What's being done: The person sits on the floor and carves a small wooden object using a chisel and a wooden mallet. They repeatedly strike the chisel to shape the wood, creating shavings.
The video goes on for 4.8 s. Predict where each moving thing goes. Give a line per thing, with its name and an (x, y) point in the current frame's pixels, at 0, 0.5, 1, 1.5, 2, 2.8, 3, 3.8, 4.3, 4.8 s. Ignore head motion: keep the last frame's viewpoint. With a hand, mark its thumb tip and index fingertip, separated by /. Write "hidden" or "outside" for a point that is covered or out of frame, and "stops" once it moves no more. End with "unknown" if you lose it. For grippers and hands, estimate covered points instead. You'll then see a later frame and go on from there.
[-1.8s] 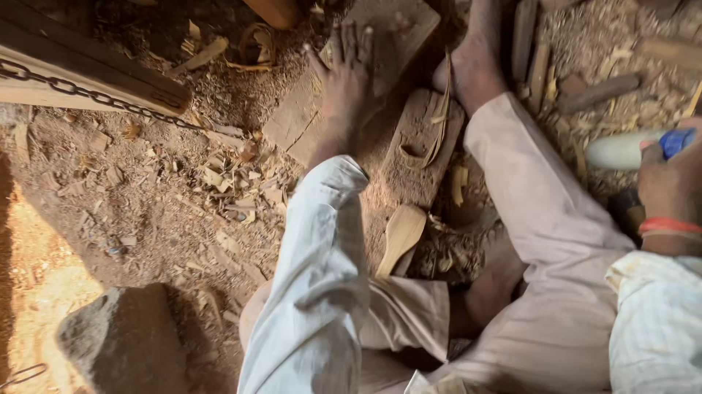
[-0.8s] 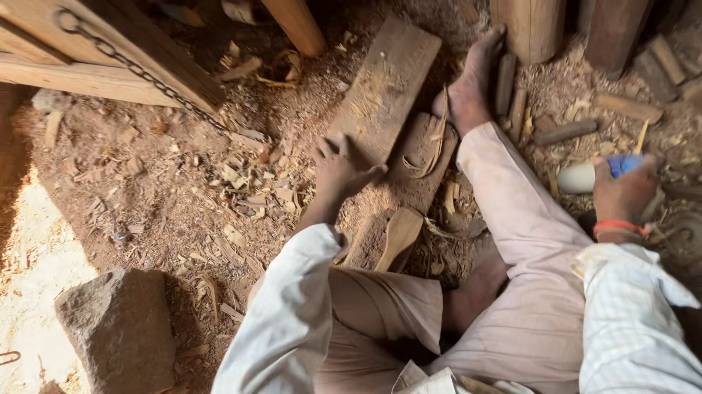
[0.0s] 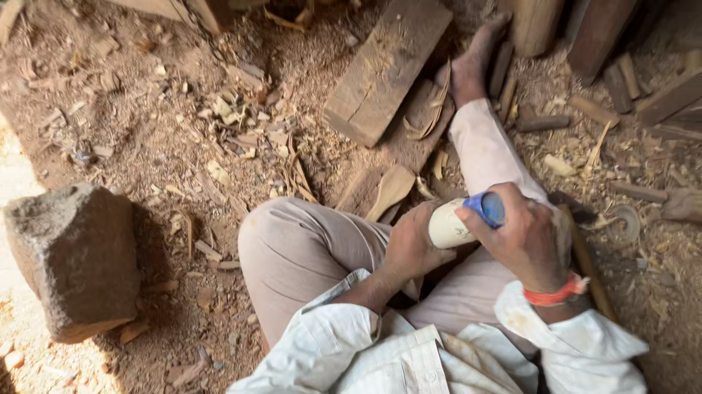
white plastic bottle: (451, 223) (410, 232) (415, 220) (404, 195) (387, 184) (408, 194) (421, 180) (416, 197) (373, 149) (350, 159)
blue bottle cap: (486, 209) (438, 226) (440, 213) (464, 144) (408, 130) (434, 100) stops
bunch of thin metal chisels: hidden hidden hidden hidden hidden hidden hidden (434, 137) (417, 108) (398, 118)
left hand: (454, 251)/(444, 201) (420, 250)/(410, 208) (426, 242)/(413, 201) (419, 224)/(395, 186) (414, 195)/(380, 168) (422, 199)/(400, 167) (431, 206)/(404, 171) (434, 192)/(414, 191) (370, 172)/(357, 147) (333, 179)/(326, 157)
right hand: (458, 214)/(483, 199) (446, 240)/(430, 208) (448, 241)/(432, 231) (462, 173)/(450, 166) (411, 140)/(404, 111) (452, 183)/(451, 183) (482, 164)/(451, 170) (431, 126)/(422, 137) (407, 116)/(405, 112) (423, 112)/(413, 100)

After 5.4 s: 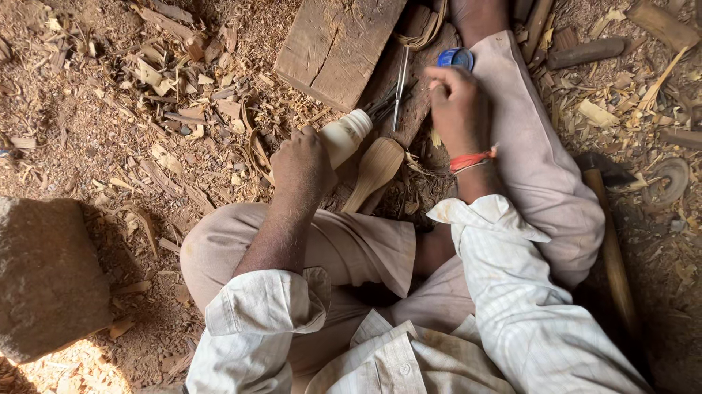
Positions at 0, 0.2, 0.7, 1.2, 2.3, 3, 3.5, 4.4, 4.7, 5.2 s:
white plastic bottle: (335, 142) (335, 142) (333, 143) (336, 145) (337, 144) (339, 143) (341, 143) (366, 156) (357, 139) (346, 145)
thin chisel with pale band: hidden hidden hidden hidden (428, 67) (388, 67) (373, 77) (379, 62) stops
slim steel gouge: (400, 90) (405, 108) (421, 89) stops
left hand: (321, 172)/(305, 142) (325, 173)/(304, 143) (324, 171)/(308, 136) (331, 171)/(312, 137) (335, 174)/(315, 137) (334, 171)/(315, 139) (333, 171)/(318, 138) (379, 160)/(366, 143) (356, 176)/(335, 139) (330, 181)/(314, 145)
right hand: (429, 85)/(429, 68) (404, 103)/(410, 79) (431, 92)/(429, 83) (423, 95)/(420, 91) (454, 80)/(448, 79) (419, 86)/(415, 73) (397, 99)/(395, 57) (416, 100)/(411, 97) (414, 108)/(411, 105) (415, 104)/(415, 105)

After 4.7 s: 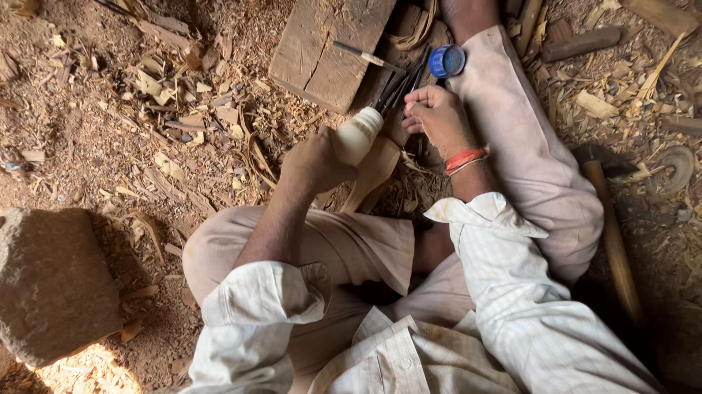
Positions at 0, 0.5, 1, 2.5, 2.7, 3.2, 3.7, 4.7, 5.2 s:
white plastic bottle: (353, 138) (342, 144) (338, 149) (315, 155) (314, 158) (313, 163) (315, 162) (307, 170) (306, 170)
bunch of thin metal chisels: (398, 85) (398, 85) (396, 86) (382, 88) (382, 92) (358, 117) (366, 116) stops
slim steel gouge: (406, 87) (406, 87) (406, 87) (406, 87) (406, 87) (406, 87) (406, 87) (404, 115) hidden
left hand: (353, 175)/(331, 139) (327, 181)/(310, 146) (321, 176)/(310, 145) (296, 173)/(293, 141) (295, 171)/(288, 138) (288, 172)/(289, 137) (292, 180)/(289, 136) (309, 169)/(294, 145) (308, 169)/(292, 146)
right hand: (410, 103)/(407, 100) (411, 100)/(410, 100) (383, 106)/(412, 96) (362, 137)/(355, 126) (369, 132)/(362, 123) (402, 112)/(383, 116) (418, 95)/(406, 94) (419, 126)/(425, 122) (390, 109)/(386, 105)

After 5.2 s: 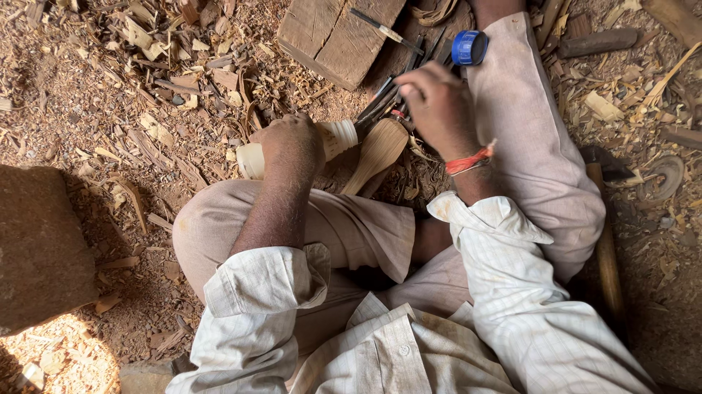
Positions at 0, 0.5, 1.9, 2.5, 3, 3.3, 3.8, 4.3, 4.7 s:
white plastic bottle: (307, 147) (302, 145) (297, 147) (296, 142) (297, 127) (312, 122) (340, 125) (348, 131) (350, 123)
left hand: (310, 145)/(294, 120) (319, 144)/(297, 119) (320, 146)/(306, 122) (317, 143)/(310, 121) (309, 140)/(314, 110) (306, 139)/(321, 99) (341, 147)/(353, 99) (329, 152)/(349, 111) (332, 155)/(344, 100)
right hand: (403, 88)/(400, 85) (366, 87)/(367, 87) (521, 91)/(514, 88) (416, 111)/(411, 94) (388, 116)/(374, 108) (403, 110)/(398, 101) (472, 72)/(480, 73) (423, 116)/(427, 126) (420, 142)/(416, 126)

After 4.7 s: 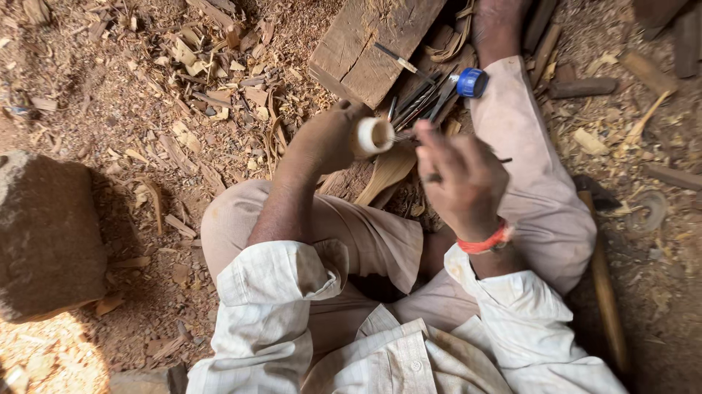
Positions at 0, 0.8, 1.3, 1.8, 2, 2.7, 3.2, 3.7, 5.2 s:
white plastic bottle: (369, 135) (329, 61) (391, 96) (376, 90) (340, 52) (339, 48) (347, 52) (300, 21) (386, 98)
left hand: (349, 161)/(365, 114) (350, 91)/(307, 58) (379, 125)/(365, 77) (378, 117)/(352, 74) (350, 75)/(311, 42) (354, 75)/(321, 27) (351, 88)/(326, 31) (311, 52)/(269, 2) (381, 133)/(383, 83)
right hand: (436, 146)/(436, 128) (449, 101)/(459, 113) (500, 114)/(512, 101) (429, 115)/(437, 95) (399, 126)/(400, 119) (404, 97)/(408, 93) (389, 87)/(384, 79) (335, 105)/(335, 91) (471, 105)/(473, 100)

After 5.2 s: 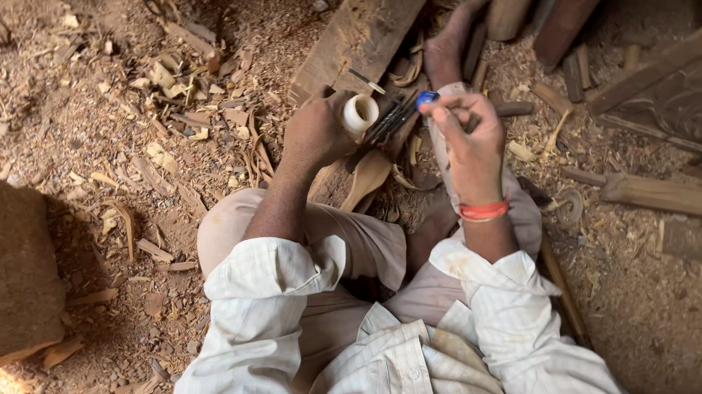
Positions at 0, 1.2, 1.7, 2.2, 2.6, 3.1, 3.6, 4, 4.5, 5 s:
white plastic bottle: (355, 115) (327, 82) (328, 83) (321, 77) (360, 116) (367, 125) (371, 128) (371, 124) stops
wide flat metal chisel: hidden hidden hidden hidden (477, 57) (395, 63) (426, 58) (387, 64) (384, 78) (350, 102)
left hand: (352, 145)/(352, 101) (333, 113)/(313, 65) (331, 115)/(311, 63) (326, 111)/(305, 63) (359, 144)/(354, 100) (362, 152)/(366, 111) (360, 159)/(368, 113) (360, 156)/(369, 112) (366, 153)/(368, 106) (368, 142)/(366, 105)
right hand: (431, 115)/(432, 110) (367, 144)/(370, 134) (364, 146)/(358, 133) (388, 110)/(386, 105) (486, 58)/(479, 55) (414, 60)/(413, 47) (439, 57)/(433, 46) (398, 69)/(395, 57) (396, 86)/(392, 77) (434, 87)/(427, 79)

